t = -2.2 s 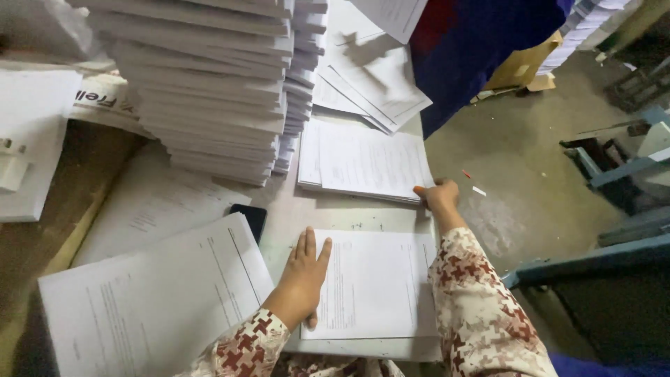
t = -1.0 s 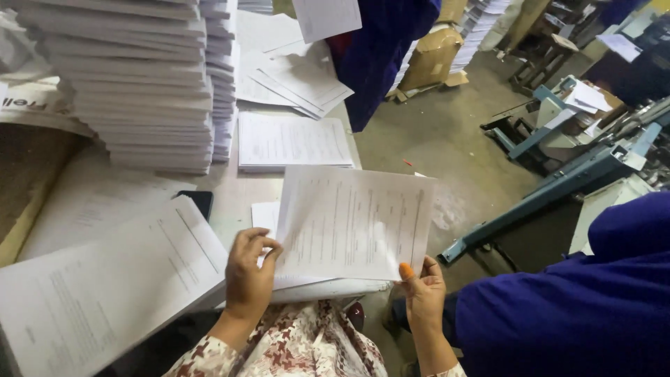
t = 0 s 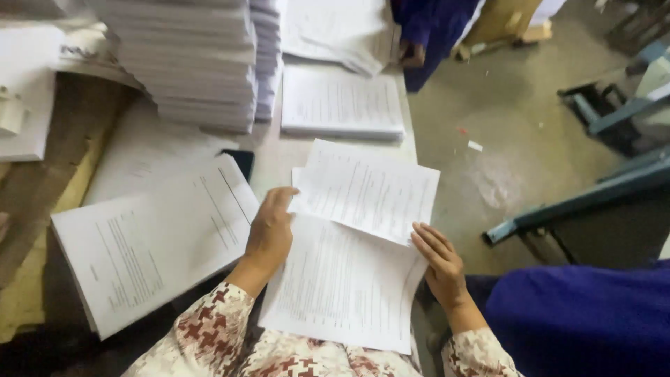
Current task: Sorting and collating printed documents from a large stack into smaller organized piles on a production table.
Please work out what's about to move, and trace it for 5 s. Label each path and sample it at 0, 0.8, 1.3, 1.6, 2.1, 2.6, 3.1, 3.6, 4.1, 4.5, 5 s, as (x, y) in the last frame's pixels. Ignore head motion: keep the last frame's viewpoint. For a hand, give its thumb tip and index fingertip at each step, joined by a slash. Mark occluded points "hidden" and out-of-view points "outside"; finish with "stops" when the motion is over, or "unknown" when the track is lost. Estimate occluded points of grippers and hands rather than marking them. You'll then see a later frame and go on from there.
folded printed sheet: (353, 236) (360, 219) (356, 211) (361, 211) (357, 213) (344, 252) stops
folded printed sheet: (341, 102) (341, 102) (341, 102) (341, 102) (341, 102) (341, 102) (365, 110) (425, 178) (433, 206) (442, 284) (381, 223)
left hand: (289, 212)/(296, 194) (301, 258)/(299, 248) (311, 239)/(321, 213) (339, 270)/(346, 258) (297, 272)/(309, 258) (288, 270)/(307, 264) (311, 249)/(319, 235) (326, 197)/(325, 170) (330, 222)/(328, 220) (316, 243)/(312, 236) (294, 190)/(286, 190)
right hand: (426, 248)/(410, 235) (434, 251)/(425, 250) (412, 219)/(429, 212) (356, 261)/(356, 253) (426, 256)/(428, 248) (410, 127)/(420, 130) (432, 147)/(435, 143) (472, 240)/(485, 231) (477, 260)/(488, 253) (485, 269)/(519, 248) (445, 262)/(432, 252)

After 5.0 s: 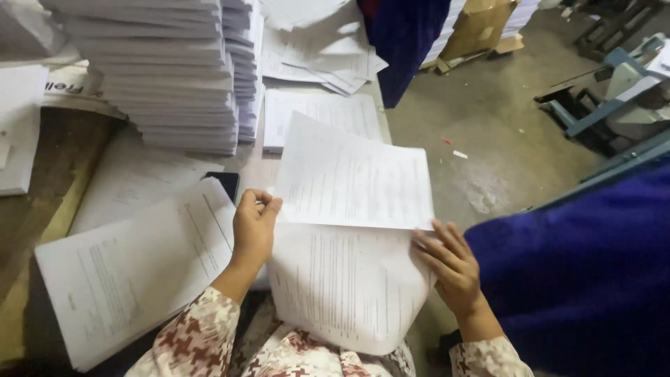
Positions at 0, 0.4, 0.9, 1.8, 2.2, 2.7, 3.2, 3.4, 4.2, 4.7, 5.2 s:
folded printed sheet: (354, 225) (350, 236) (354, 201) (357, 184) (332, 181) (315, 173) (315, 173) (315, 173) (315, 173) hidden hidden
folded printed sheet: (330, 113) (330, 113) (330, 113) (330, 113) (330, 113) (320, 119) (367, 141) (374, 162) (383, 212) (349, 237) (351, 242)
left hand: (278, 203)/(270, 204) (286, 268)/(305, 247) (300, 241)/(295, 216) (307, 257)/(312, 252) (292, 259)/(297, 247) (287, 260)/(297, 248) (307, 196)/(301, 180) (305, 188)/(290, 164) (284, 205)/(276, 209) (268, 209)/(268, 194) (282, 276)/(302, 247)
right hand: (423, 262)/(411, 253) (404, 253)/(392, 250) (403, 226)/(425, 212) (377, 255)/(382, 245) (429, 242)/(428, 244) (372, 143)/(386, 139) (427, 180)/(434, 169) (437, 216)/(443, 209) (468, 256)/(501, 233) (410, 245)/(403, 241) (410, 245)/(400, 243)

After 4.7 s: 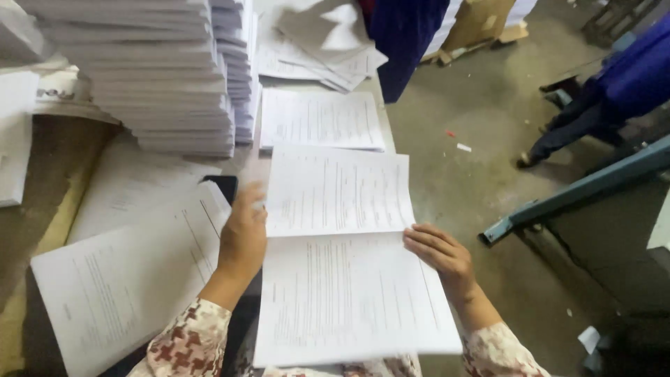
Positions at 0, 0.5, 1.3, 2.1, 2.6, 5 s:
folded printed sheet: (345, 241) (349, 243) (347, 199) (344, 202) (347, 195) (347, 195)
folded printed sheet: (320, 118) (320, 118) (320, 118) (320, 118) (320, 118) (413, 262)
left hand: (263, 213)/(263, 198) (280, 279)/(300, 249) (310, 239)/(315, 228) (309, 221)/(293, 189) (310, 224)/(294, 182) unknown
right hand: (410, 247)/(402, 243) (411, 245)/(401, 243) (384, 233)/(384, 229) (405, 264)/(403, 251) (376, 140)/(395, 139) (456, 276)/(464, 262)

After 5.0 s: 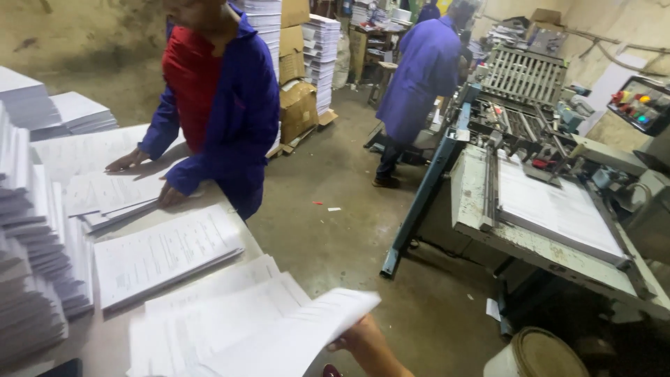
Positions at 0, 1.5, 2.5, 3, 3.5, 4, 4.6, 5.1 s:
folded printed sheet: (288, 337) (210, 344) (206, 317) (187, 328) (172, 334) stops
folded printed sheet: (167, 254) (167, 254) (167, 254) (167, 254) (167, 251) (220, 248) (230, 307) (202, 300)
right hand: (332, 326)/(334, 310) (288, 309)/(283, 306) outside/(232, 374) (314, 325)/(304, 322) (228, 249)/(240, 242) (291, 253)/(294, 249) (322, 309)/(326, 299) (321, 306)/(319, 278)

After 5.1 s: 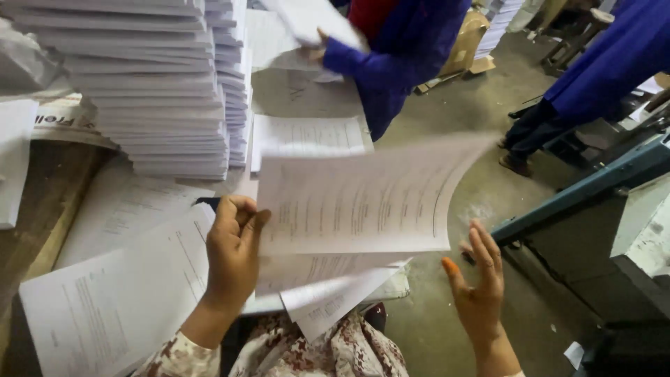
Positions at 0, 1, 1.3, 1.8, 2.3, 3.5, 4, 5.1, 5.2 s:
folded printed sheet: (356, 204) (345, 272) (331, 237) (329, 232) (330, 236) (335, 254) (335, 254) hidden hidden
folded printed sheet: (309, 136) (309, 136) (309, 136) (309, 136) (309, 136) (344, 152) (376, 207) (334, 271) (334, 274)
left hand: (266, 216)/(259, 218) (270, 305)/(291, 285) (278, 272)/(271, 260) (302, 286)/(308, 278) (278, 278)/(293, 269) (289, 205)/(276, 191) (299, 233)/(296, 222) (272, 279)/(291, 265) (271, 295)/(296, 277)
right hand: (449, 263)/(466, 237) (389, 265)/(385, 263) (386, 252)/(405, 236) (360, 268)/(360, 263) (382, 284)/(377, 271) (408, 184)/(415, 181) (435, 256)/(443, 248) (388, 288)/(382, 282) (389, 287)/(385, 283)

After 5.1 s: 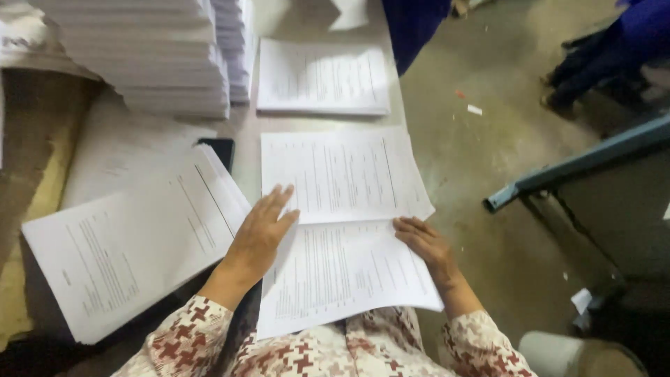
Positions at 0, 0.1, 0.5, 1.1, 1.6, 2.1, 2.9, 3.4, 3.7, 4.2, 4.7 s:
folded printed sheet: (343, 225) (343, 228) (344, 227) (341, 193) (338, 194) (341, 191) (350, 206) (350, 206) (350, 206) (350, 206) hidden
folded printed sheet: (322, 76) (322, 76) (322, 76) (322, 76) (322, 76) (322, 76) (329, 81) (391, 107) (411, 156) (395, 188) (368, 220)
left hand: (277, 227)/(297, 214) (277, 243)/(303, 226) (276, 266)/(297, 239) (297, 232)/(274, 194) (317, 262)/(336, 241) (290, 235)/(297, 204) (286, 241)/(287, 171) (301, 151)/(282, 127) (312, 190)/(309, 165) (315, 221)/(313, 220) (281, 174)/(275, 182)
right hand: (401, 242)/(396, 236) (403, 242)/(399, 238) (407, 238)/(405, 235) (402, 202)/(418, 197) (342, 262)/(343, 242) (393, 247)/(401, 230) (394, 108)/(400, 101) (450, 163)/(459, 158) (463, 211)/(472, 207) (464, 237)/(475, 225) (465, 227)/(521, 204)

